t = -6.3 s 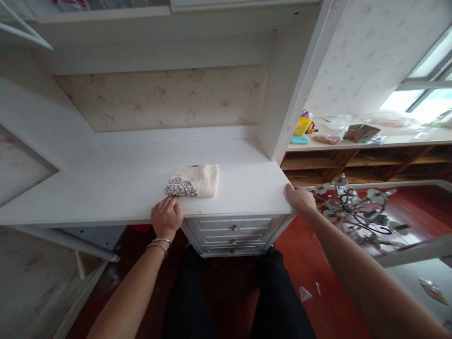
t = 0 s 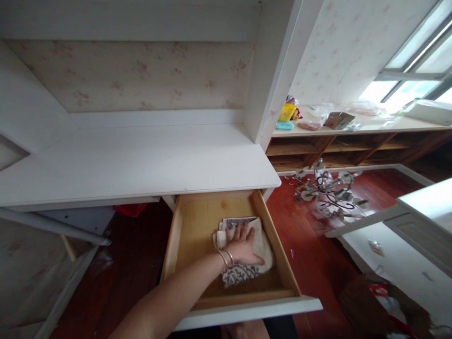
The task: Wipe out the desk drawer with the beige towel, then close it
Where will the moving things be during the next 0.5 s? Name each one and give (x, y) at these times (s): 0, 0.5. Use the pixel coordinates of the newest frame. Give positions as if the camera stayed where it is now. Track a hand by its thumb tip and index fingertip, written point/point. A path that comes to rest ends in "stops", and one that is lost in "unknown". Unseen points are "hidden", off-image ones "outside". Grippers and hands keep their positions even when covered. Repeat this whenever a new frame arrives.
beige patterned towel: (244, 250) (246, 260)
left hand: (265, 267)/(253, 229) (264, 277)/(258, 242)
right hand: (223, 324)/(218, 314) (226, 330)/(220, 326)

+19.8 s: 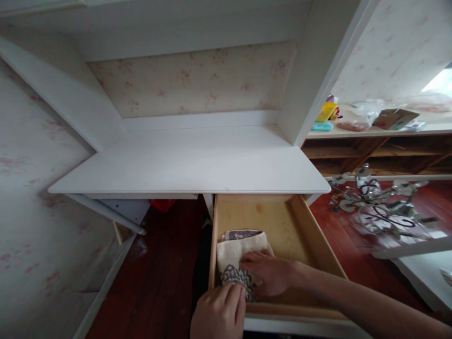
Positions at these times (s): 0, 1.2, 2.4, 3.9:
beige patterned towel: (242, 261) (244, 234) (233, 212) (288, 278)
left hand: (238, 292)/(242, 294) (237, 287)/(242, 287) (235, 285)/(241, 285) (240, 291)/(243, 293)
right hand: (256, 295)/(242, 273) (264, 241)/(249, 235) (244, 213)/(237, 208) (299, 301)/(294, 299)

